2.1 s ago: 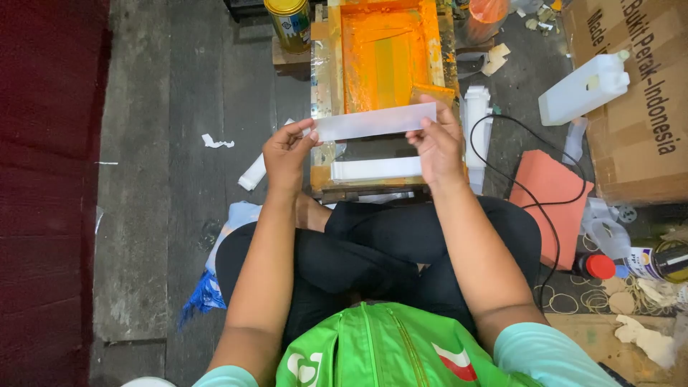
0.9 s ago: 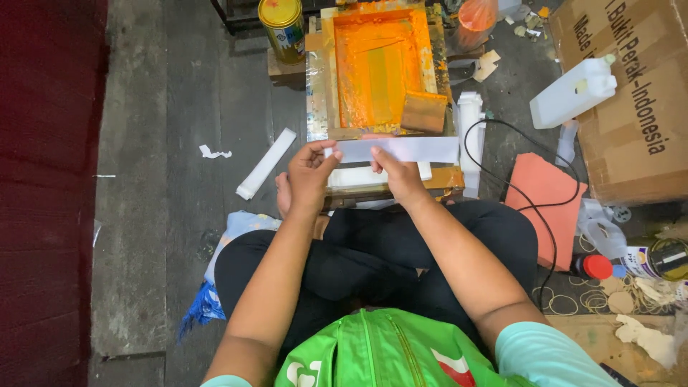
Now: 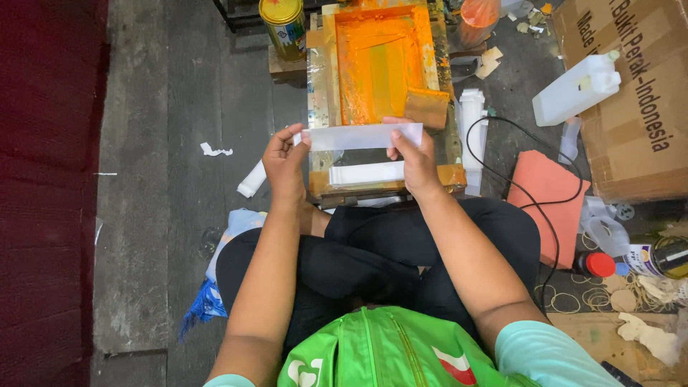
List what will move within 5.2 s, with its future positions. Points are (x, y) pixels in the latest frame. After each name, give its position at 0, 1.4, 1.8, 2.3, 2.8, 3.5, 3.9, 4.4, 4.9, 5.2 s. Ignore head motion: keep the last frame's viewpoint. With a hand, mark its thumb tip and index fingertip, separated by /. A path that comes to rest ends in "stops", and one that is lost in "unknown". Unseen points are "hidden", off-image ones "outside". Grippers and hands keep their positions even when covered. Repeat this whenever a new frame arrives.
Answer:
translucent white plastic strip: (358, 137) (353, 137) (373, 133) (377, 141) (374, 170) (381, 165) (384, 113) stops
wooden screen-printing frame with orange ink: (382, 68) (382, 68) (382, 68) (382, 68) (379, 68) (388, 34) (384, 18) (384, 22) stops
wooden squeegee: (426, 109) (426, 109) (426, 109) (426, 109) (419, 111) (443, 58) (446, 32) stops
left hand: (309, 139)/(298, 124) (309, 137)/(303, 123) (332, 161)/(327, 145) (362, 191)/(362, 172) (365, 202)/(365, 184) (374, 192)/(370, 175) (383, 141)/(365, 128) (404, 156)/(387, 132) (407, 163)/(389, 135) (408, 163)/(390, 140)
right hand: (395, 132)/(388, 119) (402, 130)/(396, 116) (412, 112)/(415, 110) (398, 91)/(395, 87) (406, 136)/(401, 96) (414, 87)/(413, 76) (418, 63)/(416, 52) stops

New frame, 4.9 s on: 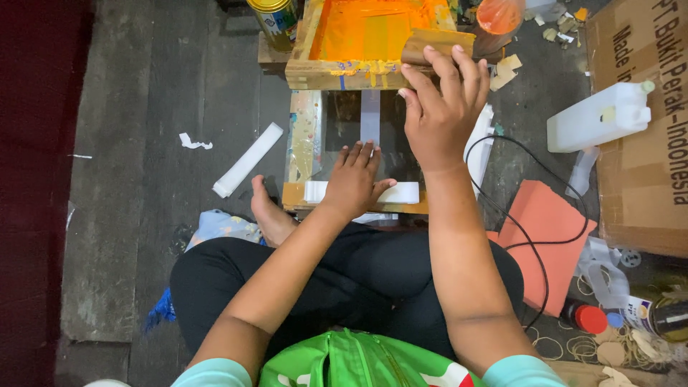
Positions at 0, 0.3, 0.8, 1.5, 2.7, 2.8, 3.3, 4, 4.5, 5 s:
wooden screen-printing frame with orange ink: (374, 28) (374, 28) (375, 26) (378, 29) (371, 72) stops
wooden squeegee: (436, 49) (437, 48) (438, 48) (438, 51) (400, 95) (389, 72) (374, 62) (370, 139) (380, 59) (373, 85)
left hand: (393, 182)/(378, 149) (393, 183)/(379, 154) (394, 183)/(379, 153) (376, 179)/(368, 141) (330, 155)/(323, 129) (330, 153)/(324, 127) (331, 151)/(323, 122) (329, 175)/(320, 147) (333, 155)/(323, 125) (332, 154)/(323, 125)
right hand: (406, 81)/(404, 70) (406, 81)/(404, 69) (405, 80)/(404, 68) (404, 88)/(405, 70) (409, 105)/(395, 101) (398, 80)/(394, 81) (378, 72)/(372, 70) (372, 143)/(357, 125) (377, 60)/(377, 67) (373, 94)/(362, 84)

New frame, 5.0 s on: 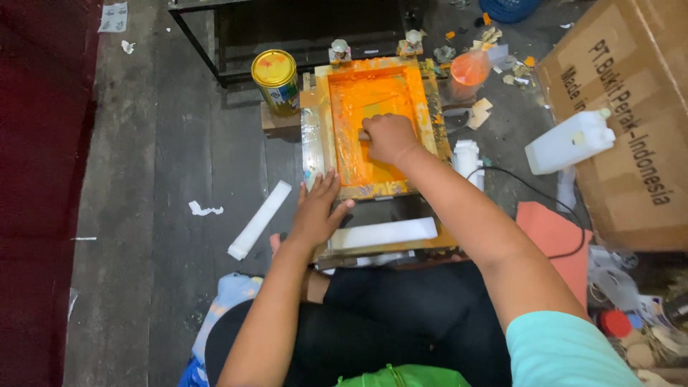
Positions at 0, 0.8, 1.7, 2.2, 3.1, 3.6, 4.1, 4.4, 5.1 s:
wooden squeegee: (382, 137) (387, 172) (385, 165) (378, 115) (385, 167) (376, 120) (384, 148) (389, 169) (376, 132)
right hand: (379, 144)/(367, 137) (384, 176)/(372, 172) (382, 174)/(366, 161) (375, 129)/(363, 117) (385, 171)/(367, 159) (373, 133)/(358, 122) (382, 157)/(367, 144) (387, 178)/(370, 168) (371, 142)/(359, 131)

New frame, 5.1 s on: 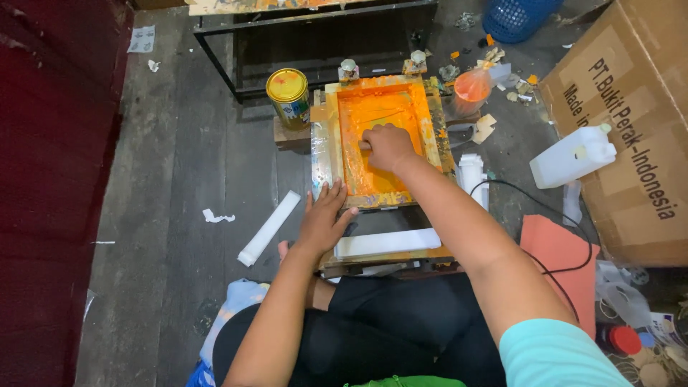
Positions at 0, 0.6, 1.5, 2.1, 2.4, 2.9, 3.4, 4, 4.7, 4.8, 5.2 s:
wooden squeegee: (382, 145) (392, 190) (386, 159) (392, 189) (393, 171) (388, 155) (394, 190) (393, 155) (394, 185) stops
left hand: (359, 208)/(346, 186) (361, 218)/(348, 198) (359, 206)/(346, 186) (358, 222)/(345, 203) (358, 213)/(346, 195) (357, 205)/(346, 185) (359, 225)/(345, 204) (359, 209)/(346, 189) (357, 215)/(345, 196) (359, 221)/(347, 201) (358, 223)/(345, 204)
right hand: (377, 154)/(365, 144) (390, 196)/(373, 184) (383, 172)/(369, 153) (388, 200)/(374, 184) (386, 179)/(380, 175) (383, 167)/(373, 149) (390, 201)/(379, 185) (382, 164)/(381, 160) (388, 194)/(381, 192) (388, 199)/(379, 189) (390, 202)/(378, 187)

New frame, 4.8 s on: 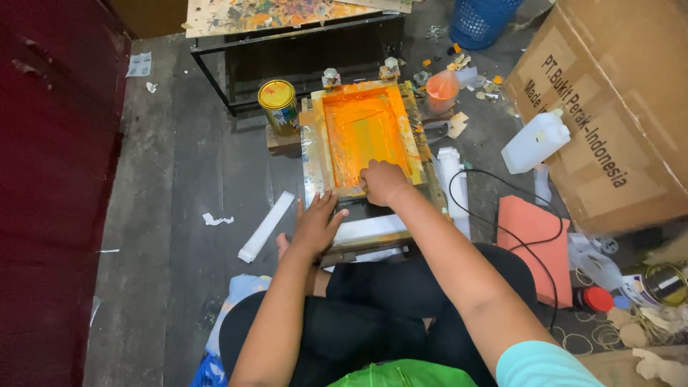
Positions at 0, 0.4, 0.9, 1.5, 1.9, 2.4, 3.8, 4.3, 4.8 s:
wooden squeegee: (380, 182) (380, 183) (373, 141) (383, 179) (384, 182) (370, 143) (418, 169) stops
left hand: (349, 209)/(337, 194) (348, 210)/(336, 197) (346, 195)/(335, 180) (352, 214)/(337, 199) (351, 211)/(338, 198) (348, 195)/(336, 179) (345, 212)/(334, 198) (341, 215)/(332, 198) (340, 215)/(325, 195)
right hand: (375, 191)/(366, 183) (377, 194)/(366, 181) (362, 149)/(361, 147) (378, 191)/(368, 183) (384, 189)/(368, 177) (361, 151)/(357, 145) (405, 185)/(390, 166) (398, 196)/(389, 163) (396, 194)/(388, 167)

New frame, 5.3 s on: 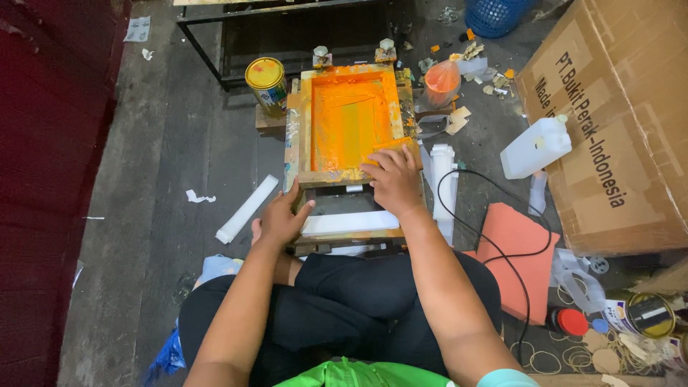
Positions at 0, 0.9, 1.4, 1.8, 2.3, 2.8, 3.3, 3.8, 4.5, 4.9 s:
translucent white plastic strip: (354, 188) (354, 188) (355, 169) (354, 171) (353, 172) (337, 180) (299, 189) (277, 168) (294, 176) (308, 189)
wooden screen-printing frame with orange ink: (351, 123) (349, 109) (348, 109) (349, 109) (349, 110) (349, 113) (347, 123) (341, 124) stops
wooden squeegee: (396, 154) (398, 130) (398, 128) (398, 129) (398, 131) (397, 136) (395, 159) (387, 161) stops
left hand: (311, 203)/(295, 178) (334, 206)/(334, 193) (350, 195)/(351, 192) (348, 199)/(350, 193) (347, 201)/(349, 196) (294, 206)/(302, 196) (285, 192)/(285, 186) (275, 185)/(280, 175) (288, 187)/(287, 182) (298, 193)/(295, 196)
right hand: (373, 180)/(362, 169) (372, 156)/(362, 147) (373, 156)/(363, 143) (372, 156)/(365, 142) (372, 157)/(366, 144) (372, 161)/(368, 147) (373, 186)/(362, 163) (341, 200)/(362, 185) (357, 177)/(354, 180) (322, 197)/(329, 207)

